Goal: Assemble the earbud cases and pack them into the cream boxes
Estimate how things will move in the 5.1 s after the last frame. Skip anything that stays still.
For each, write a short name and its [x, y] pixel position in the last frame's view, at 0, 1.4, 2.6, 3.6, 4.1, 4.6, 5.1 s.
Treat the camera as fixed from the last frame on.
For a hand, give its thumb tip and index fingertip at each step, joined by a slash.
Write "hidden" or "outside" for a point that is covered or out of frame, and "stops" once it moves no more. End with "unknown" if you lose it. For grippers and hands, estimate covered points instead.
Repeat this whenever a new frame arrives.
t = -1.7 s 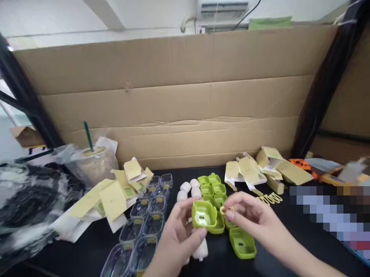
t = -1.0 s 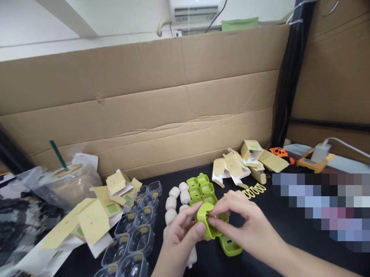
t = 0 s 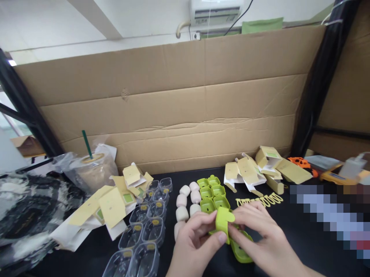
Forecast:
green plastic case shell: [224, 224] [230, 242] [187, 217] [209, 249] [210, 264] outside outside
pale pink rounded insert: [201, 255] [201, 255] [201, 256] [224, 256] [222, 261] [230, 272] outside
left hand: [227, 234]/[221, 217] [222, 226]/[207, 227] [186, 212]/[196, 206] [209, 237]/[229, 227] [207, 250]/[224, 240] [213, 252]/[227, 254] [212, 268]/[221, 266]
right hand: [227, 223]/[232, 236] [235, 246]/[228, 223] [205, 255]/[200, 244] outside/[213, 244] outside/[211, 249] outside/[211, 257] outside/[210, 267]

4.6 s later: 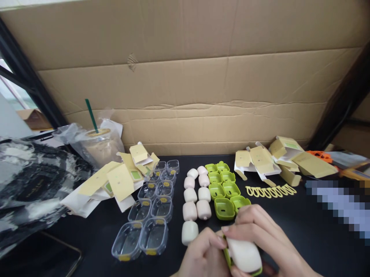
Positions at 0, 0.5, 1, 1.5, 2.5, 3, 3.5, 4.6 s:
green plastic case shell: [230, 258] [231, 264] [220, 233] [226, 236] [228, 236] [268, 212] [267, 215] [228, 241]
yellow pull loop: hidden hidden hidden hidden hidden hidden [278, 210] [228, 231]
pale pink rounded insert: [245, 255] [246, 264] [221, 236] [227, 244] [229, 243] [256, 210] [252, 214] hidden
clear plastic cover: [154, 235] [154, 235] [154, 235] [154, 235] [154, 235] [153, 239] outside [220, 256]
left hand: [226, 234]/[240, 237] [226, 249]/[235, 248] [235, 234]/[230, 224] [254, 268]/[236, 235] [265, 276]/[233, 220] [155, 247]/[159, 236] outside [230, 272]/[223, 222]
right hand: [231, 263]/[225, 239] [233, 260]/[223, 247] [241, 241]/[234, 232] [247, 246]/[240, 251] [242, 255]/[226, 227] [254, 223]/[255, 195] [253, 229]/[252, 195] [233, 255]/[216, 227]

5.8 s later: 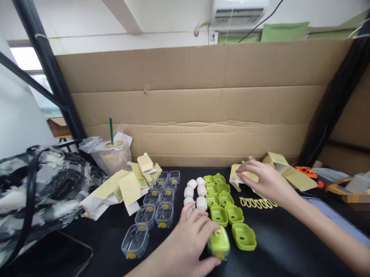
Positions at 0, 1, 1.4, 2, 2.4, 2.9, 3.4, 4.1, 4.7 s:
cream box with green label: [276, 162] [250, 146] [210, 184] [213, 186] [206, 184] [208, 185] [212, 188] [200, 185] [193, 197]
left hand: [222, 264]/[223, 236] [214, 206]/[215, 189] [207, 197]/[202, 178] [216, 222]/[199, 170] [211, 209]/[202, 176] [212, 213]/[205, 177] [216, 219]/[209, 181] [204, 201]/[176, 163] [198, 213]/[187, 178]
right hand: [240, 173]/[238, 175] [250, 158]/[269, 139] [226, 216]/[220, 199] [230, 209]/[224, 198] [222, 233]/[221, 211] [229, 213]/[223, 209] [230, 210]/[224, 207] [236, 206]/[228, 202] [221, 241]/[218, 238]

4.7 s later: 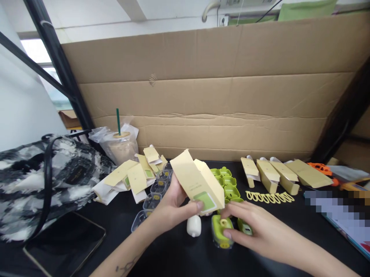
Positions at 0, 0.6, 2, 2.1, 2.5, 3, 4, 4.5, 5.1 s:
green plastic case shell: [222, 229] [237, 181] [232, 224] [233, 226] hidden hidden hidden hidden hidden
yellow pull loop: [224, 222] [247, 177] [232, 223] hidden hidden hidden hidden hidden hidden
clear plastic cover: [223, 242] [227, 182] hidden hidden hidden hidden hidden hidden hidden
cream box with green label: [199, 187] [243, 239] [232, 232] [233, 233] [236, 230] [231, 228] [230, 230] [203, 157] [192, 159]
left hand: [204, 202]/[193, 169] outside/[227, 222] [233, 255]/[225, 221] [234, 257]/[225, 226] [232, 265]/[229, 224] [231, 252]/[223, 227] [228, 250]/[225, 224] [216, 229]/[217, 227] [219, 231]/[219, 231]
right hand: [226, 230]/[223, 227] [246, 179]/[242, 178] [240, 232]/[230, 217] [243, 236]/[228, 212] [251, 204]/[232, 196] [231, 205]/[228, 219] [242, 257]/[231, 225] [208, 158]/[206, 149] [191, 157]/[190, 153]

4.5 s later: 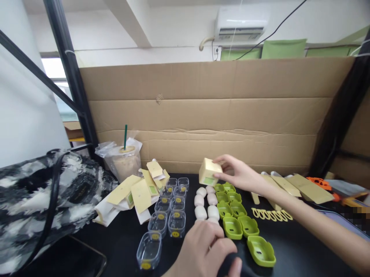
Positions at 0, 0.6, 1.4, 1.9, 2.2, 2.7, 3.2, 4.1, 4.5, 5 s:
cream box with green label: [210, 172] [197, 174] stops
green plastic case shell: [261, 251] [261, 251] [261, 251] [262, 249] [259, 258] [240, 271] [240, 271] [240, 241] [240, 239] [245, 234]
left hand: [233, 252]/[232, 250] [234, 255]/[234, 254] [213, 218]/[215, 222] [220, 240]/[214, 242] [237, 266]/[230, 247] outside/[241, 256] [236, 273]/[237, 250] [246, 266]/[238, 225] [246, 267]/[232, 220] [244, 251]/[236, 219]
right hand: [215, 174]/[212, 164] [195, 172]/[194, 167] [263, 224]/[266, 233] [272, 254]/[271, 243] outside/[271, 268] [262, 207]/[260, 211] [255, 210]/[251, 211] [247, 242]/[244, 247] [246, 240]/[243, 248] [248, 235]/[246, 244]

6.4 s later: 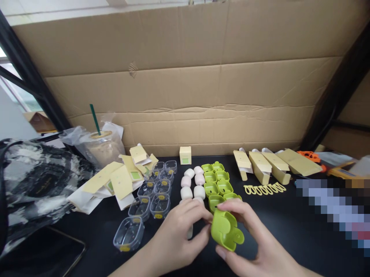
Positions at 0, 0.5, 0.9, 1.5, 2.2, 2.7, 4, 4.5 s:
green plastic case shell: [226, 230] [226, 235] [222, 218] [178, 184] [204, 209] [211, 226] [218, 244] [224, 242]
white rounded insert: hidden hidden hidden [184, 230] [236, 196] [216, 225] [226, 244] [224, 239]
left hand: [208, 227]/[215, 229] [206, 223]/[206, 228] [217, 224]/[218, 204] [175, 180]/[185, 183] [199, 198]/[211, 207] [207, 207]/[221, 222] [224, 228]/[222, 236] [212, 223]/[228, 239]
right hand: [224, 241]/[220, 211] [225, 243]/[222, 217] [226, 225]/[217, 205] [181, 254]/[180, 222] [238, 205]/[236, 187] [231, 233]/[210, 219] [232, 252]/[219, 249] [227, 246]/[210, 235]

